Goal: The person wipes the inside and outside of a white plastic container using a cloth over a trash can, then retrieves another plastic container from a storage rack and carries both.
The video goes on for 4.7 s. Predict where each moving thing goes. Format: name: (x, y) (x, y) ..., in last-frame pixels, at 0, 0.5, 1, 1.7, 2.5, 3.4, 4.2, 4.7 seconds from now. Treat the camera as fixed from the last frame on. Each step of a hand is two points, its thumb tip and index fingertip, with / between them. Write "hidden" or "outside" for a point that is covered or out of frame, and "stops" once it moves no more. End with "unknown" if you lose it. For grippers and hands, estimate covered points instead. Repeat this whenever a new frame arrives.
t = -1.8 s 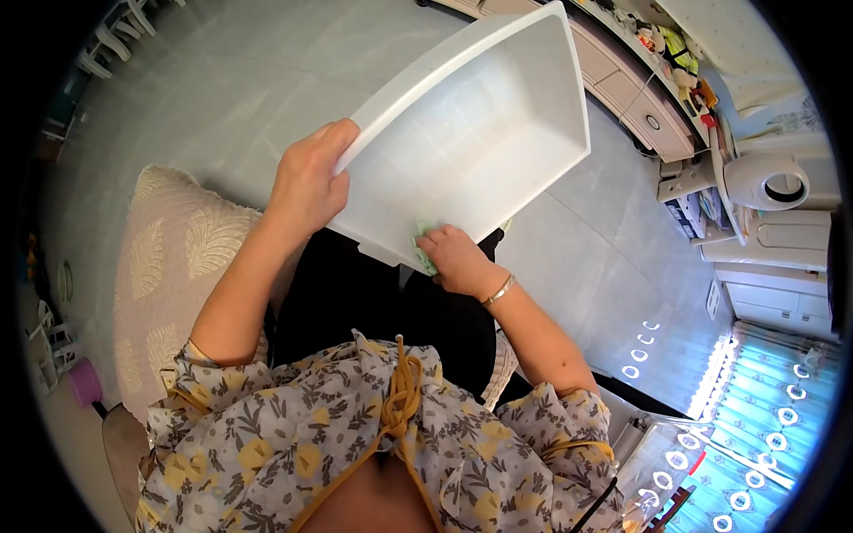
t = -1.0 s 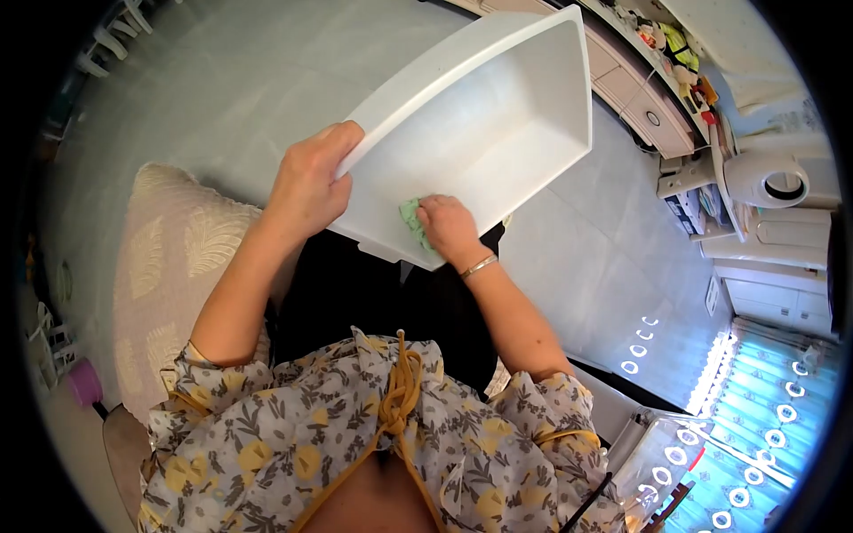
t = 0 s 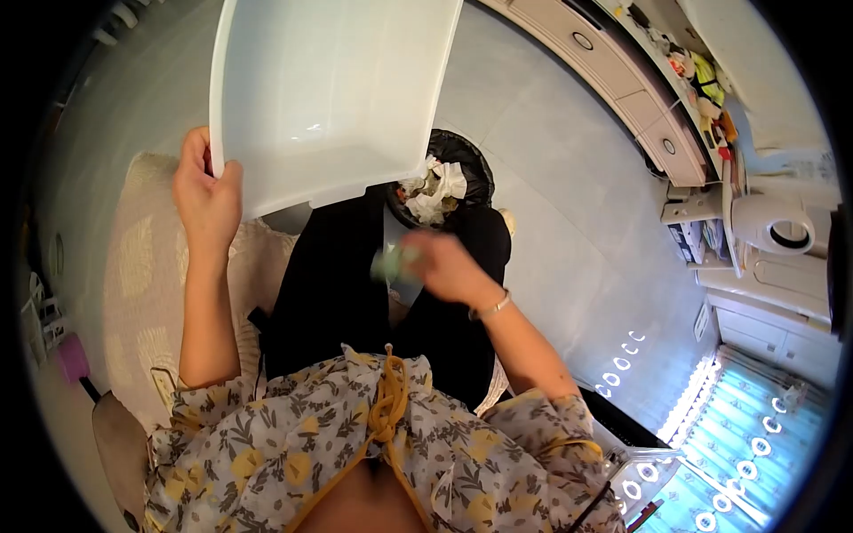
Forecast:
large white plastic container: (333, 93) (345, 81) (406, 48) (522, 181) (581, 217) (449, 164) (387, 100) (373, 75)
green cleaning cloth: (393, 264) (461, 261) (471, 273) (563, 121) (645, 229) (445, 188) (587, 221) (572, 206)
yellow trash can with black liner: (440, 183) (438, 188) (427, 229) (432, 265) (464, 502) stops
left hand: (226, 164)/(227, 144) (240, 148)/(240, 128) (292, 143)/(292, 128) (373, 276)/(381, 264) (442, 324)/(442, 334) (429, 249)/(445, 208) (255, 203)/(284, 123) (169, 160)/(250, 98)
right hand: (407, 264)/(401, 250) (420, 243)/(428, 232) (422, 267)/(422, 259) (566, 123)/(606, 111) (640, 239)/(663, 237) (461, 231)/(486, 179) (601, 228)/(589, 199) (570, 219)/(590, 197)

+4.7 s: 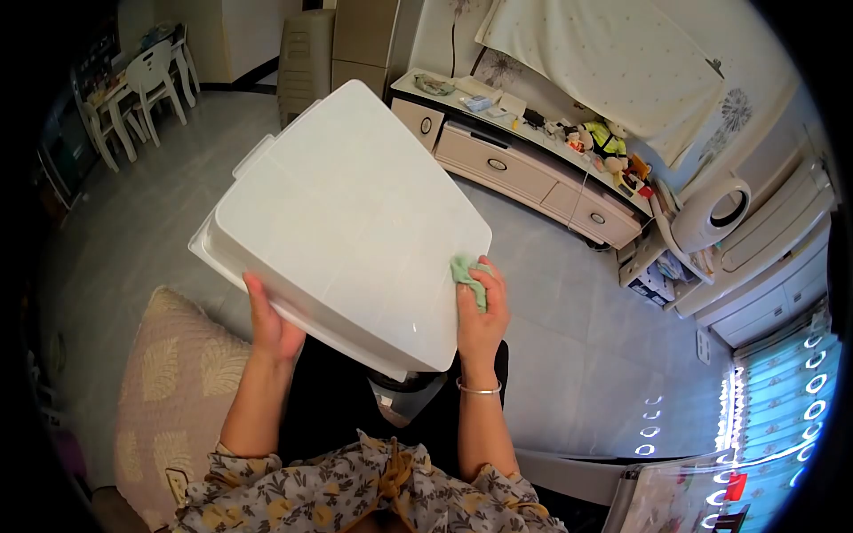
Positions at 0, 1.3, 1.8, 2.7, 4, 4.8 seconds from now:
large white plastic container: (349, 233) (401, 267) (371, 274) (370, 280) (383, 185) (699, 206)
green cleaning cloth: (468, 277) (490, 242) (489, 209) (503, 301) (396, 358) (713, 265)
left hand: (244, 272)/(283, 248) (353, 339)/(355, 290) (312, 367)/(312, 312) (227, 264)/(257, 251) (349, 158)/(341, 160) (702, 249)/(703, 245)
right hand: (469, 285)/(476, 268) (484, 248)/(494, 226) (498, 216)/(488, 207) (494, 303)/(484, 290) (403, 340)/(394, 344) (716, 254)/(706, 258)

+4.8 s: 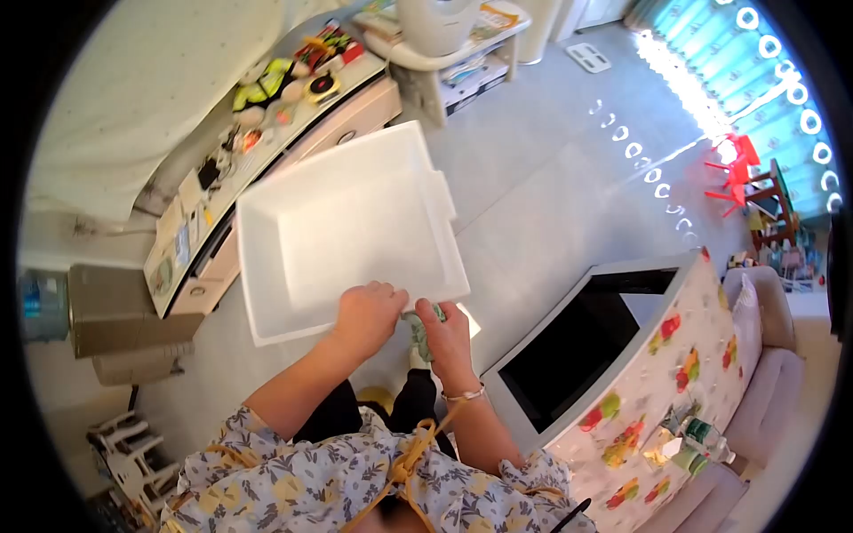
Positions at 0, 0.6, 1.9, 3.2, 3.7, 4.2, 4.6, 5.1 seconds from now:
large white plastic container: (346, 233) (542, 96) (732, 138) (786, 212) (787, 229) (791, 243) (784, 252) (770, 245)
green cleaning cloth: (422, 328) (527, 216) (732, 158) (786, 229) (790, 237) (795, 245) (792, 251) hidden
left hand: (396, 308)/(393, 306) (523, 132)/(552, 123) (739, 115)/(741, 119) (783, 196)/(781, 196) (792, 210)/(791, 211) (797, 228)/(797, 230) (789, 239)/(787, 239) (766, 253)/(766, 253)
right hand: (418, 300)/(415, 301) (552, 193)/(548, 194) (737, 159)/(734, 163) (787, 231)/(785, 230) (791, 239)/(789, 239) (795, 249)/(794, 249) (791, 255)/(790, 254) (778, 248)/(776, 247)

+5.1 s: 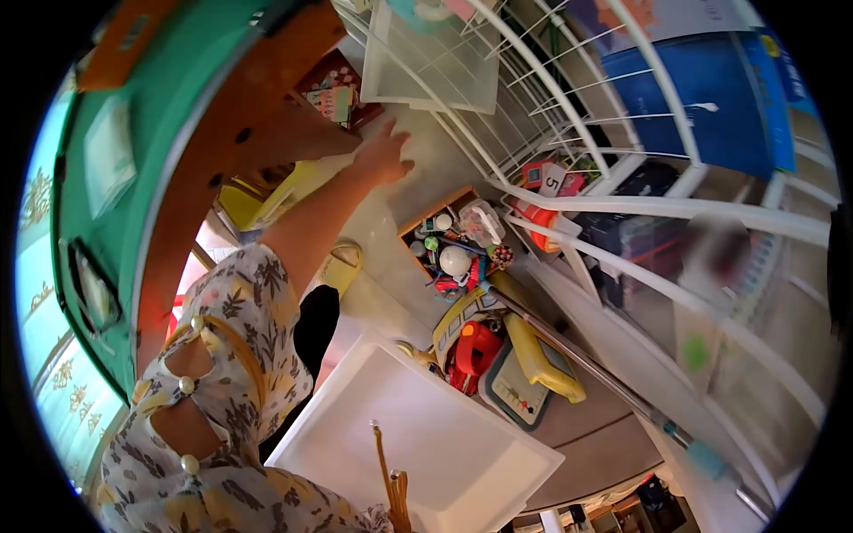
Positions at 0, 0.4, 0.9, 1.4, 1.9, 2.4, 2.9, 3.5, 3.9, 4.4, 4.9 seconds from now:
large white plastic container: (407, 446) (406, 426) (412, 430) (432, 442) (459, 462) outside outside outside outside outside outside
translucent white plastic container: (431, 56) (428, 74) (421, 126) (410, 212) (391, 472) outside outside outside outside outside outside
left hand: (407, 165)/(405, 125) (393, 121)/(402, 96) (390, 198)/(392, 196) (369, 270)/(383, 263) (332, 491)/(361, 468) outside outside outside outside outside outside
right hand: (429, 493)/(425, 488) (414, 471)/(411, 466) (423, 484)/(420, 477) (439, 513)/(436, 501) outside/(439, 524) outside outside outside outside outside outside

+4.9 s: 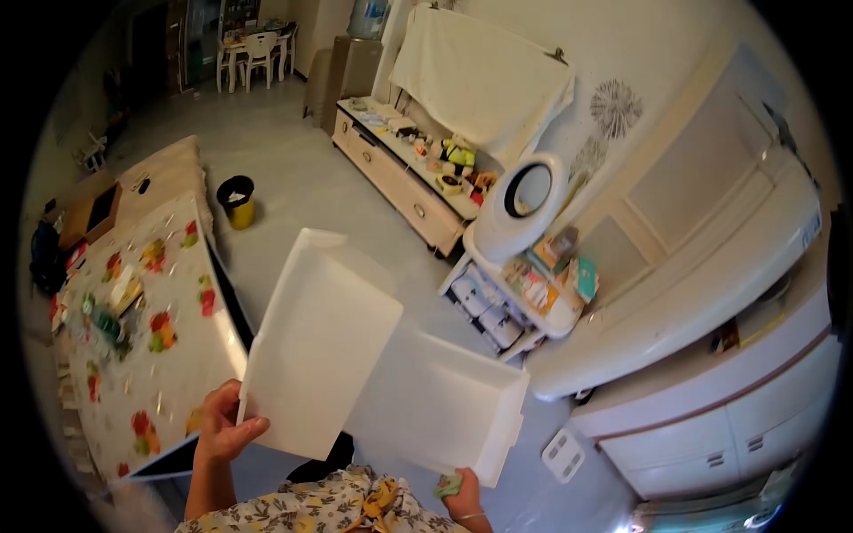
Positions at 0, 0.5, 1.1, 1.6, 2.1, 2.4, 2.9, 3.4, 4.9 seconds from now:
large white plastic container: (433, 406) (424, 265) (353, 151) (332, 104) (289, 73) (283, 64) (254, 61) (239, 53) (200, 41)
green cleaning cloth: (449, 485) (447, 329) (380, 169) (351, 114) (311, 76) (298, 64) (271, 60) (252, 57) (223, 47)
translucent white plastic container: (317, 344) (344, 157) (279, 107) (280, 76) (238, 67) (243, 63) (221, 60) (210, 59) (198, 48)
left hand: (264, 424)/(259, 398) (316, 176)/(313, 174) (271, 115)/(265, 118) (275, 82)/(274, 81) (247, 72)/(244, 72) (247, 68)/(246, 66) (230, 63)/(227, 62) (221, 60)/(216, 60) (195, 46)/(196, 45)
right hand: (457, 470)/(453, 470) (449, 320)/(442, 323) (380, 162)/(379, 163) (354, 110)/(352, 112) (311, 73)/(310, 73) (300, 63)/(299, 63) (271, 59)/(271, 59) (254, 55)/(253, 57) (223, 46)/(222, 48)

